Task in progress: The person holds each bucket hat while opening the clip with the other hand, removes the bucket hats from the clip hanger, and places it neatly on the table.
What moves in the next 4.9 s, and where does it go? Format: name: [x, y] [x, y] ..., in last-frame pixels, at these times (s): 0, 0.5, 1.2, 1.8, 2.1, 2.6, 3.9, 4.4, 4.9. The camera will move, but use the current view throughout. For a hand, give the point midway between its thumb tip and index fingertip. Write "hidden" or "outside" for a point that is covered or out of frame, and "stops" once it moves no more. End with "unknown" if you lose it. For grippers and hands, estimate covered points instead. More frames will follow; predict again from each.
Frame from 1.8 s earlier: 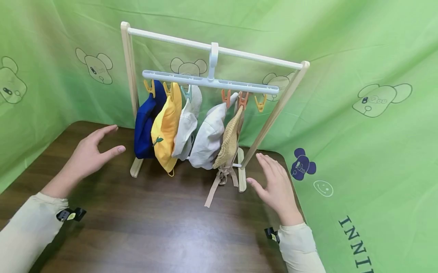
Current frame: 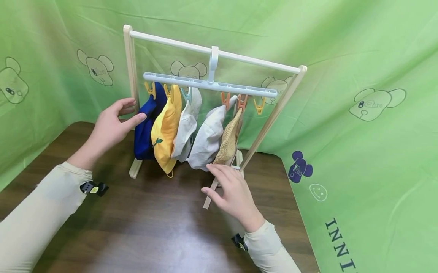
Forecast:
left hand: [151, 106] [155, 101] [159, 95] [165, 94] [167, 92] [165, 91] [169, 96] stops
right hand: [216, 177] [204, 180] [188, 182] [185, 184] [187, 185] [186, 186] [163, 183] [166, 172] [164, 165]

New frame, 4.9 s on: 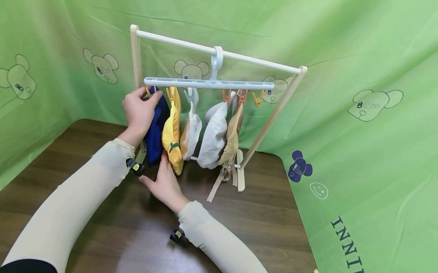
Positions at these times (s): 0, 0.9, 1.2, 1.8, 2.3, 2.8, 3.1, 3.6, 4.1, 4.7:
navy blue bucket hat: [155, 131] [159, 132] [158, 133] [162, 135] [161, 138] [161, 141] [161, 141] [165, 143] [168, 144] [179, 150]
right hand: [165, 161] [174, 157] [174, 158] [180, 159] [181, 160] [183, 159] [184, 158] [187, 156] [191, 156] [199, 160]

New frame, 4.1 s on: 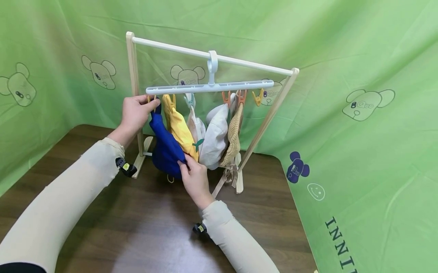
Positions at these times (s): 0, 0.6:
right hand: [190, 158] [198, 162]

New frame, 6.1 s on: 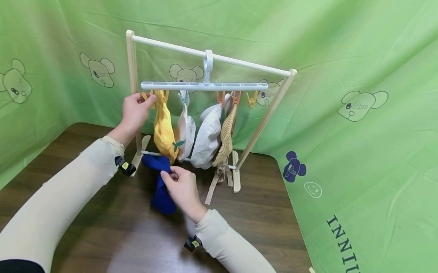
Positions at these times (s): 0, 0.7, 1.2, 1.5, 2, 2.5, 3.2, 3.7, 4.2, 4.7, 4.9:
navy blue bucket hat: [159, 183] [148, 176] [142, 176] [141, 176] [138, 178] [134, 179] [131, 178] [131, 181] [129, 183] stops
left hand: [167, 97] [164, 97] [162, 98] [161, 101] [152, 103] [144, 112] [130, 124] [125, 131] [123, 130] stops
right hand: [173, 173] [161, 180] [153, 183] [151, 186] [145, 186] [136, 186] [124, 191] [124, 198] [120, 199] stops

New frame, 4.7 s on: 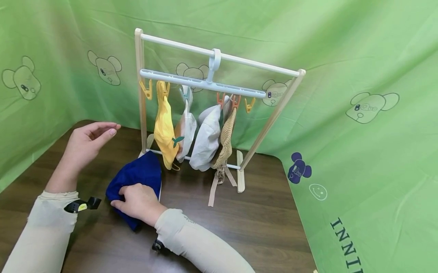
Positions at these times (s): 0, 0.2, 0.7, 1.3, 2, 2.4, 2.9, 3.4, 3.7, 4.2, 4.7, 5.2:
navy blue bucket hat: [136, 182] [135, 183] [135, 183] [137, 191] stops
left hand: [129, 128] [128, 128] [129, 129] [129, 129] [135, 132] [138, 134] [141, 135] [145, 136] [149, 136] [160, 127] [172, 109] [177, 98]
right hand: [126, 198] [126, 199] [127, 202] [130, 208] [149, 196] [160, 191] [173, 184] [180, 178] [183, 176] stops

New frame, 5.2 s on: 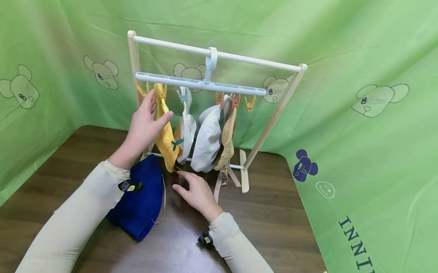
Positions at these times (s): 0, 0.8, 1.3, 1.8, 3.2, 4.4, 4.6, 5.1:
yellow bucket hat with green sprout: [166, 134] [166, 134] [166, 134] [166, 134] [170, 139] [175, 141] stops
left hand: [174, 99] [177, 93] [180, 90] [181, 90] [181, 91] [183, 96] stops
right hand: [187, 178] [187, 176] [186, 174] [185, 171] [192, 178] [200, 179] stops

